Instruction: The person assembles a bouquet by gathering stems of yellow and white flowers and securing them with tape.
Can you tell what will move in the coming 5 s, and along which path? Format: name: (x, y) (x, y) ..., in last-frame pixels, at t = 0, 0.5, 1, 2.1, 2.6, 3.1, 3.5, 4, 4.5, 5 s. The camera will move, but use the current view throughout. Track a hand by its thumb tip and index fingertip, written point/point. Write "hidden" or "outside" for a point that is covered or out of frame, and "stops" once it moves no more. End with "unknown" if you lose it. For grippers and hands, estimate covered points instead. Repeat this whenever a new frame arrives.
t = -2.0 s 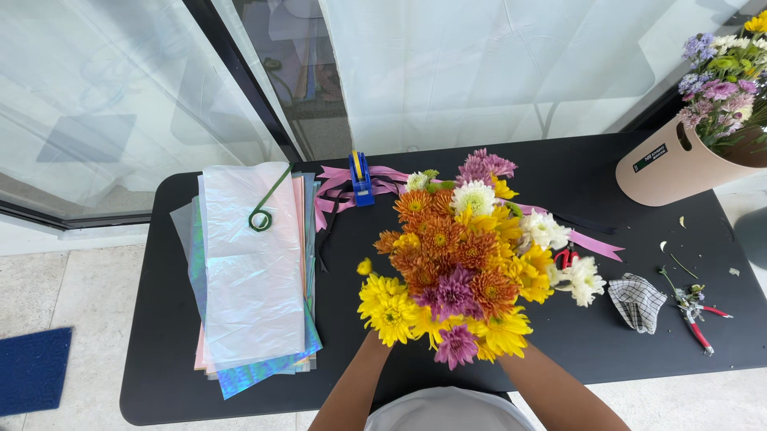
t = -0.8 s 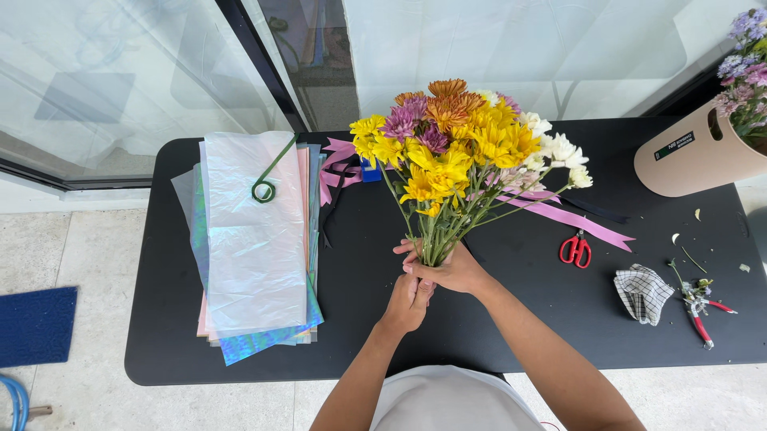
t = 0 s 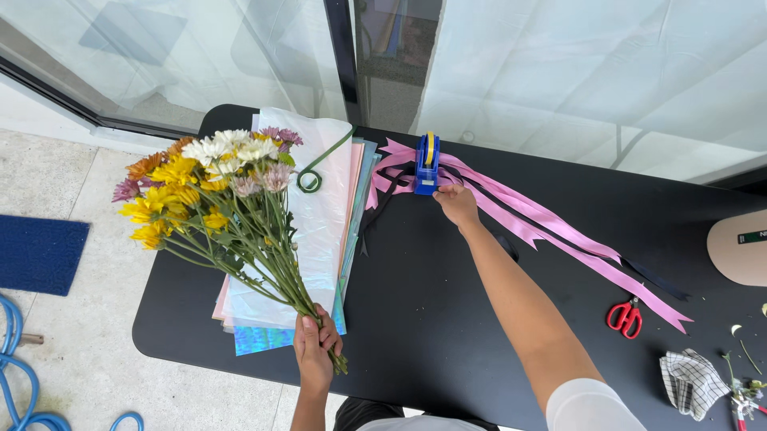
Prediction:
bouquet of mixed flowers: (237, 221) (245, 228) (275, 223) (291, 231) (315, 218) (442, 207) (495, 211) (528, 204) (530, 201) (548, 181)
strip of clear tape: hidden hidden hidden (438, 199) (451, 207) (436, 275) (459, 298) (497, 304) (503, 308) (513, 299)
left hand: (304, 317)/(325, 315) (292, 319)/(312, 319) (305, 313)/(324, 317) (311, 322)/(331, 328) (323, 311)/(341, 319) (413, 299)/(426, 313) (450, 310)/(472, 320) (468, 294)/(490, 319) (472, 292)/(487, 319) (482, 289)/(490, 318)
right hand: (434, 195)/(439, 191) (439, 166)/(441, 171) (441, 162)/(443, 167) (444, 208)/(453, 223) (458, 214)/(469, 228) (453, 279)/(476, 287) (487, 307)/(511, 316) (521, 314)/(546, 327) (543, 327)/(551, 336) (557, 316)/(558, 317)

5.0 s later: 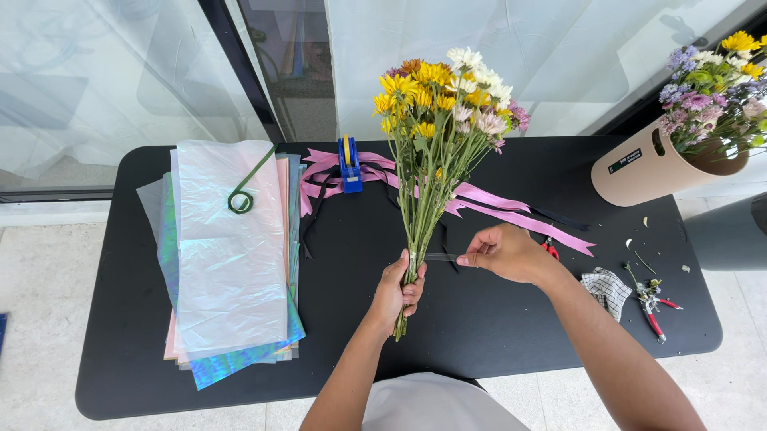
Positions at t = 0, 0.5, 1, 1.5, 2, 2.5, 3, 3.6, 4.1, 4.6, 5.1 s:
bouquet of mixed flowers: (435, 150) (453, 136) (444, 126) (441, 124) (454, 120) (511, 121) (498, 95) (451, 79) (448, 86) (457, 87) (469, 96)
strip of clear tape: (435, 256) (430, 258) (436, 270) (424, 270) (428, 298) (429, 281) (427, 241) (426, 232) (428, 230) (426, 235) (429, 238)
left hand: (406, 253)/(420, 277) (410, 253)/(418, 281) (421, 262)/(415, 299) (417, 258)/(415, 294) (434, 266)/(420, 312) (422, 286)/(447, 267) (423, 264)/(417, 234) (425, 269)/(420, 234) (429, 271)/(426, 233) (428, 277)/(439, 239) (423, 282)/(453, 255)
right hand: (471, 260)/(474, 261) (446, 253)/(446, 244) (449, 266)/(427, 253) (434, 266)/(426, 249) (433, 283)/(455, 282) (445, 265)/(450, 267) (435, 236)/(474, 247) (456, 234)/(457, 237) (459, 229)/(459, 231) (446, 234)/(443, 222) (437, 240)/(438, 233)

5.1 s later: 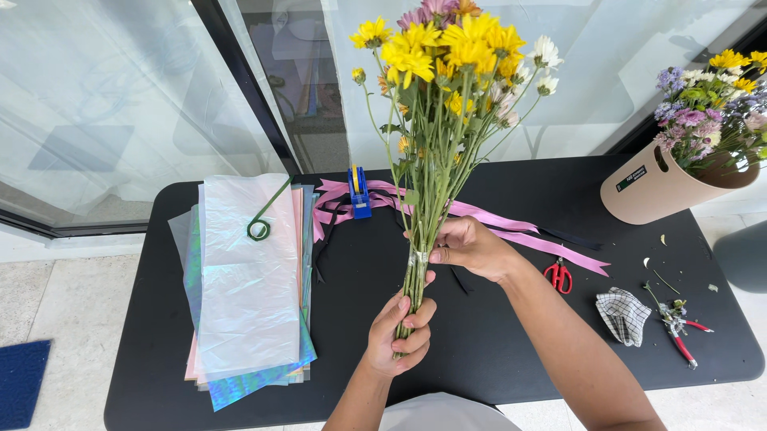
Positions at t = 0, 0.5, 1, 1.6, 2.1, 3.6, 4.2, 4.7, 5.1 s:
bouquet of mixed flowers: (443, 126) (446, 128) (448, 123) (440, 123) (448, 124) (419, 151) (422, 156) (438, 149) (421, 118)
left hand: (410, 296)/(438, 271) (405, 292)/(439, 280) (431, 298)/(423, 268) (431, 285)/(425, 263) (429, 289)/(439, 261) (445, 292)/(446, 286) (458, 316)/(468, 304) (454, 319)/(474, 306) (439, 304)/(444, 274)
right hand: (426, 258)/(428, 251) (428, 265)/(413, 242) (427, 257)/(439, 251) (444, 257)/(440, 228) (435, 254)/(437, 229) (399, 261)/(395, 229) (413, 260)/(412, 248) (421, 282)/(427, 263) (401, 286)/(383, 250)

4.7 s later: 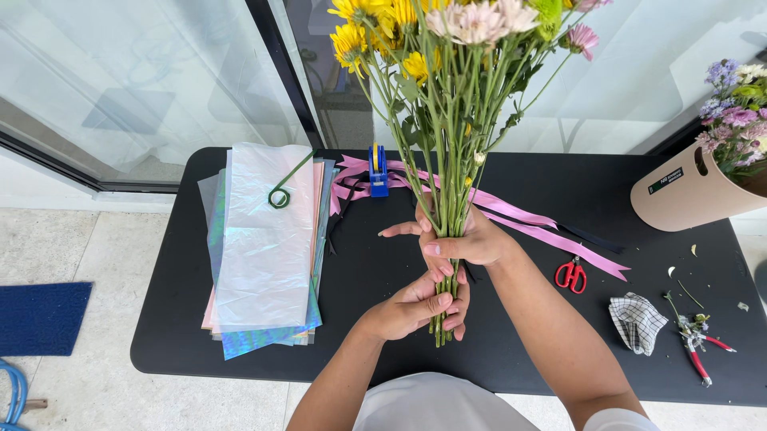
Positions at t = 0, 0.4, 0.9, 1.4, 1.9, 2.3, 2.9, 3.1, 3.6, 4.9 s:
bouquet of mixed flowers: (449, 120) (438, 89) (251, 220) (128, 278) (112, 282) (123, 276) (140, 280) (145, 276) (152, 271) (256, 240)
strip of clear tape: hidden hidden hidden (271, 290) (234, 265) (236, 262) (247, 266) (253, 268) (254, 269) (353, 248)
strip of clear tape: hidden hidden hidden hidden hidden hidden (391, 195) (389, 202) (400, 207) (414, 274)
left hand: (450, 291)/(472, 281) (438, 277)/(448, 249) (382, 305)/(395, 278) (305, 292)/(304, 290) (267, 258)/(263, 260) (268, 255)/(263, 256) (284, 259)/(277, 261) (290, 263)/(283, 264) (293, 266)/(286, 266) (390, 245)/(383, 248)
right hand: (418, 249)/(426, 231) (401, 254)/(387, 218) (340, 286)/(347, 282) (376, 200)/(377, 195) (391, 179)/(398, 181) (394, 178)/(398, 180) (393, 197)/(398, 207) (391, 210)/(394, 222) (404, 214)/(411, 223) (420, 259)/(421, 277)

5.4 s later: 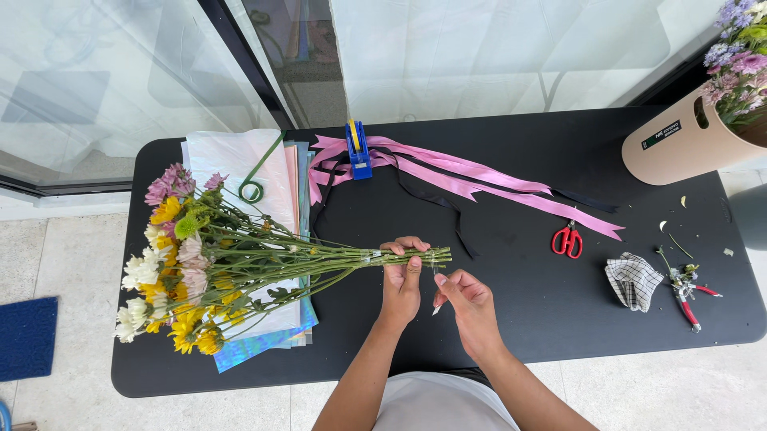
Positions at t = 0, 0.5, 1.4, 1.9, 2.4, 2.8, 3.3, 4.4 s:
bouquet of mixed flowers: (246, 261) (252, 265) (322, 189) (328, 182) (322, 180) (331, 185) (339, 177) (338, 187)
strip of clear tape: (370, 257) (378, 259) (415, 258) (420, 255) (420, 258) (422, 264) (432, 277) (438, 270)
strip of clear tape: (436, 287) (439, 293) (468, 298) (469, 287) (472, 283) (475, 288) (477, 307) hidden
left hand: (414, 255)/(404, 256) (425, 257)/(413, 258) (450, 282)/(444, 276) (457, 281)/(450, 274) (457, 286)/(449, 279) (461, 303)/(450, 288) (474, 326)/(465, 310) (492, 309)/(477, 295)
right hand: (441, 278)/(444, 299) (448, 285)/(452, 309) (472, 295)/(510, 273) (471, 290)/(507, 269) (463, 292)/(497, 274) (471, 298)/(496, 278) (478, 300)/(474, 286) (486, 326)/(474, 297)

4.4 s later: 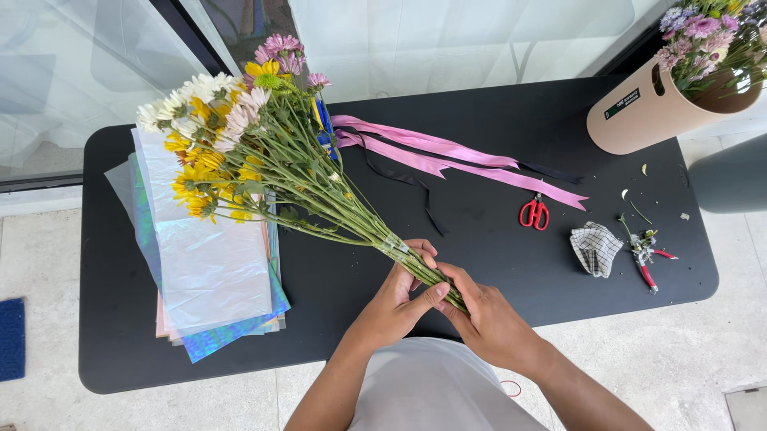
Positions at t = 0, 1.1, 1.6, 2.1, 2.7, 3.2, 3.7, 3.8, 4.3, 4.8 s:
bouquet of mixed flowers: (285, 168) (356, 74) (358, 54) (405, 46) (352, 55) (352, 17) (312, 43) (312, 56) (264, 108) (245, 130)
strip of clear tape: (394, 248) (465, 192) (495, 173) (514, 162) (480, 175) (492, 173) (479, 178) (473, 178) (439, 174) (424, 176)
strip of clear tape: hidden hidden hidden (524, 224) (533, 238) (511, 231) (508, 234) (504, 232) (485, 216) (477, 231)
left hand: (446, 284)/(433, 271) (437, 245)/(438, 204) (504, 218)/(525, 204) (503, 238)/(509, 237) (536, 253)/(522, 261) (472, 215)/(479, 190) (515, 205)/(509, 197) (508, 202)/(502, 194) (477, 185)/(472, 180) (457, 184)/(454, 180)
right hand: (444, 300)/(431, 273) (504, 253)/(488, 217) (553, 240)/(520, 204) (562, 231)/(543, 191) (528, 230)/(522, 193) (530, 232)/(528, 198) (528, 232)/(511, 201) (516, 238)/(512, 202) (461, 261)/(491, 214) (488, 253)/(471, 270)

